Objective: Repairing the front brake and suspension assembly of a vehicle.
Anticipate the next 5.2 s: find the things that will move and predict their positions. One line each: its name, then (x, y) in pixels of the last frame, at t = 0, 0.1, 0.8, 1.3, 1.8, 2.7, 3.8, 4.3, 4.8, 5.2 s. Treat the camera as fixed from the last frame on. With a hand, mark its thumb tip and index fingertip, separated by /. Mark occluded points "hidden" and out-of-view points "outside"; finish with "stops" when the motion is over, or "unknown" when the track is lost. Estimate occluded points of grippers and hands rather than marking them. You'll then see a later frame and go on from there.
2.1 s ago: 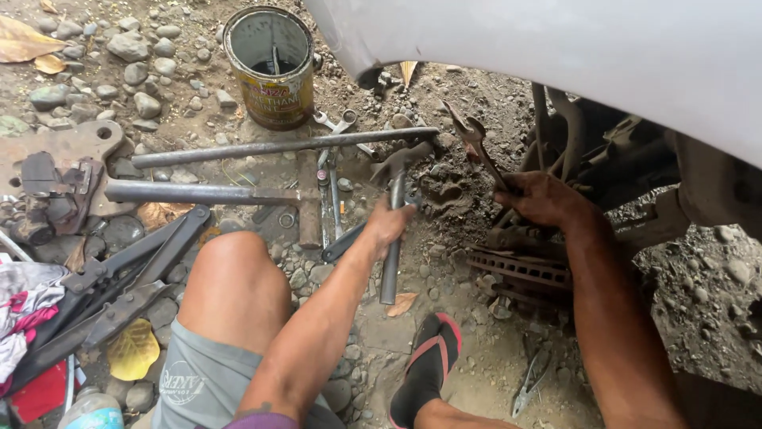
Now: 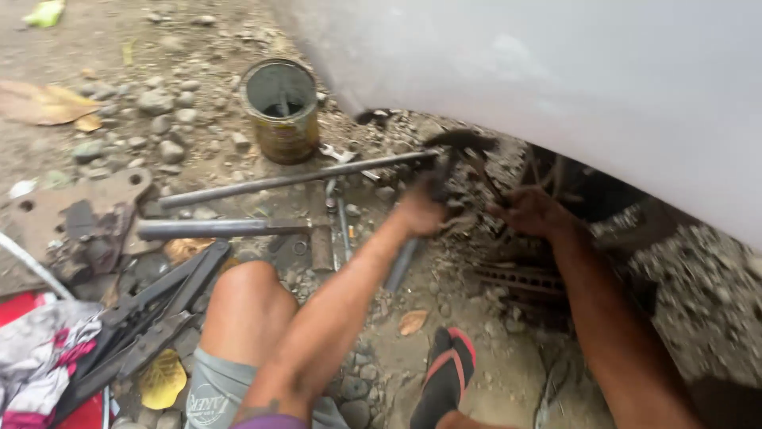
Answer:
claw hammer with metal handle: (429, 203) (399, 194) (432, 196) (459, 216) (459, 195) (499, 233) (381, 267) (362, 272) stops
large combination wrench: (489, 185) (491, 184) (493, 181) (508, 188) (519, 190) hidden (512, 206) (499, 202) (486, 198) (476, 195)
left hand: (452, 204)/(445, 177) (419, 200)/(417, 184) (465, 199)/(457, 178) (481, 198)/(470, 185) (483, 195)/(471, 173) (510, 204)/(503, 186) (398, 273)/(390, 250) (577, 192)/(563, 180) (527, 180)/(535, 176) (469, 140)/(467, 150)
right hand: (499, 206)/(508, 212) (486, 204)/(500, 211) (485, 206)/(502, 220) (493, 199)/(515, 218) (508, 210)/(534, 223) (507, 196)/(525, 213) (503, 206)/(525, 226) (523, 222)/(533, 225) (518, 215)/(520, 208) (516, 210)/(518, 201)

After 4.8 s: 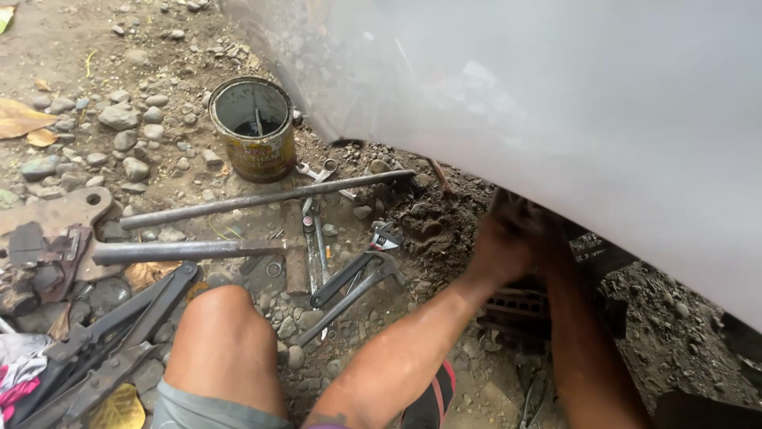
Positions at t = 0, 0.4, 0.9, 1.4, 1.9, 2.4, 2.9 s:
large combination wrench: (474, 220) (465, 217) (462, 219) (460, 214) (460, 211) (462, 216) (450, 198)
left hand: (516, 205)/(524, 201) (459, 164)/(457, 173) (435, 163)/(427, 181) (442, 160)/(431, 170) (439, 163)/(429, 174) (443, 171)/(436, 179) (439, 199)/(420, 184)
right hand: (507, 237)/(507, 229) (504, 232)/(506, 223) (502, 245)/(497, 233) (498, 243)/(494, 232) (501, 244)/(496, 232) (494, 222)/(493, 208) (475, 220)/(468, 212)

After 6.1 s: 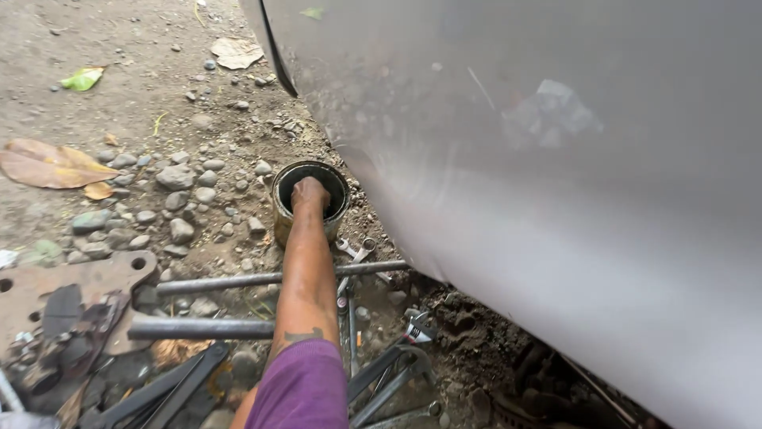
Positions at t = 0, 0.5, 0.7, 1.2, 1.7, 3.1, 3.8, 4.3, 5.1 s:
slim metal rod: hidden hidden hidden hidden (592, 384) outside outside outside outside
left hand: (319, 192)/(313, 191) (318, 193)/(311, 193) (313, 200)/(308, 200) (326, 194)/(317, 195) (305, 224)/(302, 219) (497, 378)/(504, 368) (495, 366)/(487, 357) (524, 397)/(511, 381) (480, 359)/(477, 353)

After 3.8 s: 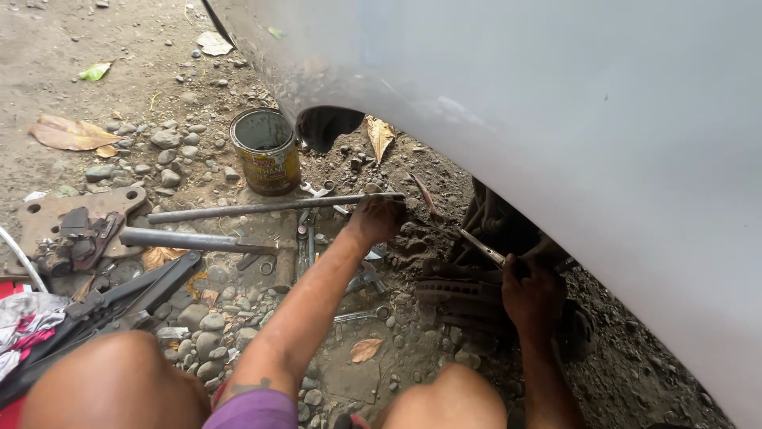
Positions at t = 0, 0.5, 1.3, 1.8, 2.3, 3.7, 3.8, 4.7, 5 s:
open yellow tin can: (265, 151) (265, 151) (265, 151) (265, 151) (265, 151) (312, 182) (324, 189) (319, 206) (326, 211)
dirty toothbrush: hidden hidden hidden hidden hidden (337, 218) (343, 229) (357, 245) (335, 191)
left hand: (405, 219)/(403, 217) (425, 237)/(420, 232) (404, 228)/(404, 227) (407, 250)/(409, 258) (339, 173)/(334, 169) (306, 189)/(328, 184) (315, 195)/(334, 196) (320, 231)/(324, 228) (322, 196)/(305, 190)
right hand: (510, 262)/(516, 253) (510, 260)/(521, 258) (508, 240)/(527, 265) (513, 253)/(515, 263) (520, 254)/(526, 255) (516, 265)/(529, 274) stops

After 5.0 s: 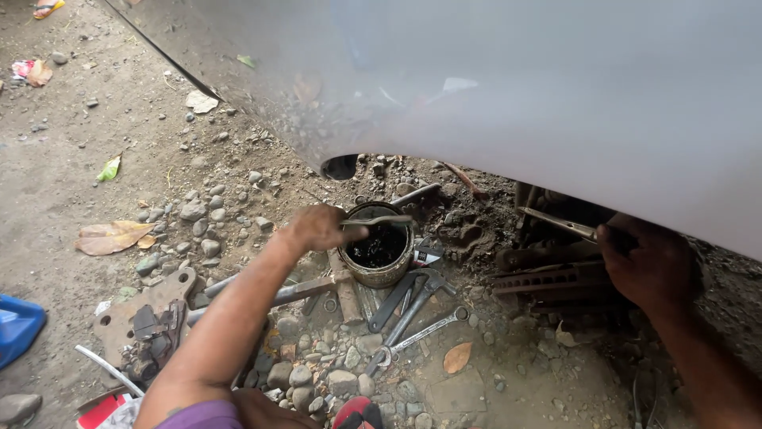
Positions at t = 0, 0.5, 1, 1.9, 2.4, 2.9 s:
dirty toothbrush: (376, 220) (368, 233) (361, 244) (418, 216) (453, 198) (491, 231)
left hand: (366, 231)/(347, 229) (377, 237)/(373, 240) (350, 239)/(339, 237) (493, 226)/(491, 221) (454, 218)/(457, 216) (478, 233)/(477, 242)
right hand: (606, 229)/(616, 232) (601, 234)/(615, 230) (596, 228)/(614, 228) (590, 223)/(599, 208) (589, 226)/(600, 209) (587, 223)/(598, 223)

